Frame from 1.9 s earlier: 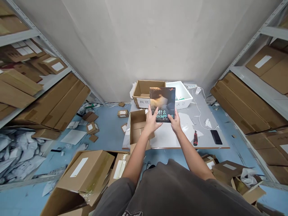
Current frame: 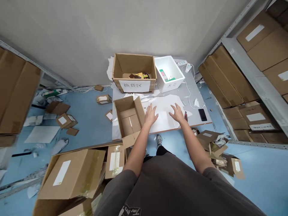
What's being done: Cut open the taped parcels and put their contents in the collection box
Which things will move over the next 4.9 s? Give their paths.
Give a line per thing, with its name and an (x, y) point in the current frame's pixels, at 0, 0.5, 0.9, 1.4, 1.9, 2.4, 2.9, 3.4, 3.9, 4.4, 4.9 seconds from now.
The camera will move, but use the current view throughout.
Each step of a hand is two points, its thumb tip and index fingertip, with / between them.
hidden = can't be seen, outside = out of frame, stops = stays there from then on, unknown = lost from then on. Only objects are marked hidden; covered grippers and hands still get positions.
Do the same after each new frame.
white foam wrapping sheet: (161, 119) (161, 119) (159, 117) (147, 111) (136, 118) (131, 125) (132, 123) (143, 119) (222, 121) outside hidden
small open cardboard box: (129, 118) (129, 118) (129, 118) (129, 118) (132, 119) (134, 120) (131, 120) (143, 117) (222, 119) (287, 173) (252, 158)
left hand: (156, 114)/(156, 107) (154, 128)/(152, 123) (159, 125)/(162, 123) (153, 125)/(155, 120) (126, 146)/(122, 133) (124, 142)/(125, 133) (124, 143)/(122, 133) (137, 139)/(138, 138) (207, 133)/(208, 133) (268, 170)/(272, 169) (251, 148)/(254, 142)
right hand: (169, 113)/(170, 105) (171, 124)/(170, 120) (167, 124)/(166, 120) (158, 122)/(154, 112) (130, 133)/(125, 123) (135, 138)/(134, 127) (139, 138)/(139, 135) (155, 135)/(154, 134) (222, 144)/(222, 143) (272, 187)/(278, 187) (264, 162)/(272, 157)

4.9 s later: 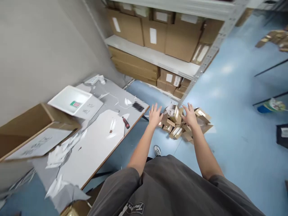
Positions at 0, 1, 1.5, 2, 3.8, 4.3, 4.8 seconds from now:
taped cardboard parcel with white labels: outside outside outside outside (92, 150) (95, 148) (92, 146)
left hand: (162, 114)/(161, 107) outside outside outside (92, 172)/(86, 170) unknown
right hand: (180, 114)/(182, 106) outside outside outside (106, 151)/(102, 147) (94, 180)/(81, 174) (90, 172)/(77, 168)

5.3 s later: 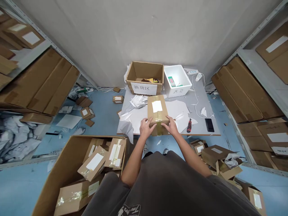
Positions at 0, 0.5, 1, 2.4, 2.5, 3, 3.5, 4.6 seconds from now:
taped cardboard parcel with white labels: (158, 112) (158, 112) (159, 116) (159, 112) (158, 112) (156, 100) (157, 100) (157, 104)
left hand: (155, 124)/(152, 117) (156, 128)/(154, 120) (154, 119)/(154, 113) (157, 113)/(153, 105) (156, 106)/(150, 100) (155, 116)/(151, 107) (154, 113)/(153, 106) (155, 108)/(151, 100)
right hand: (162, 123)/(165, 115) (164, 127)/(164, 119) (165, 119)/(166, 112) (164, 114)/(164, 106) (164, 107)/(165, 101) (160, 111)/(160, 106) (162, 113)/(162, 106) (162, 102)/(163, 95)

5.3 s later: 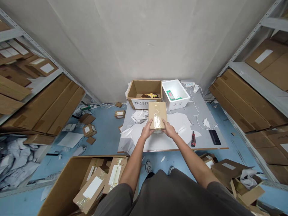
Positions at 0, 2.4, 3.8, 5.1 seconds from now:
taped cardboard parcel with white labels: (158, 116) (150, 131) (154, 129) (152, 132)
right hand: (162, 130)/(162, 119) (160, 147)/(159, 135) (157, 148)/(153, 138) (159, 150)/(159, 137)

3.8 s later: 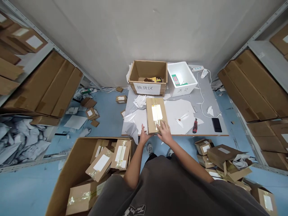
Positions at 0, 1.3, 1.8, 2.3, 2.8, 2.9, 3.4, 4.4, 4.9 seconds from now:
taped cardboard parcel with white labels: (157, 115) (154, 117) (151, 118) (161, 116) (160, 117) (160, 117) (159, 115) (157, 118) (156, 120)
red and black utility knife: (195, 126) (195, 126) (195, 126) (195, 126) (195, 126) (195, 126) (195, 126) (184, 115) (149, 107)
left hand: (153, 134)/(143, 123) (147, 136)/(139, 125) (147, 136)/(141, 125) (156, 134)/(153, 127) (149, 126)/(148, 117) (153, 122)/(153, 114) (160, 122)/(158, 113) (157, 120)/(152, 115) (151, 118)/(143, 108)
right hand: (159, 133)/(156, 124) (161, 135)/(161, 123) (162, 134)/(161, 124) (157, 133)/(152, 126) (158, 136)/(152, 131) (159, 135)/(154, 131) (188, 132)/(188, 125) (183, 116)/(186, 111) (149, 109)/(148, 104)

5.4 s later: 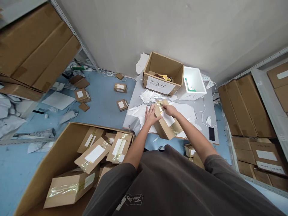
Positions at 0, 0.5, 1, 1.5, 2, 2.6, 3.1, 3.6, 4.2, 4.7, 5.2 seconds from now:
red and black utility knife: (165, 109) (168, 113) (170, 119) (173, 125) (177, 133) (180, 137) (188, 140) (184, 138) (185, 133) (184, 129) (185, 129)

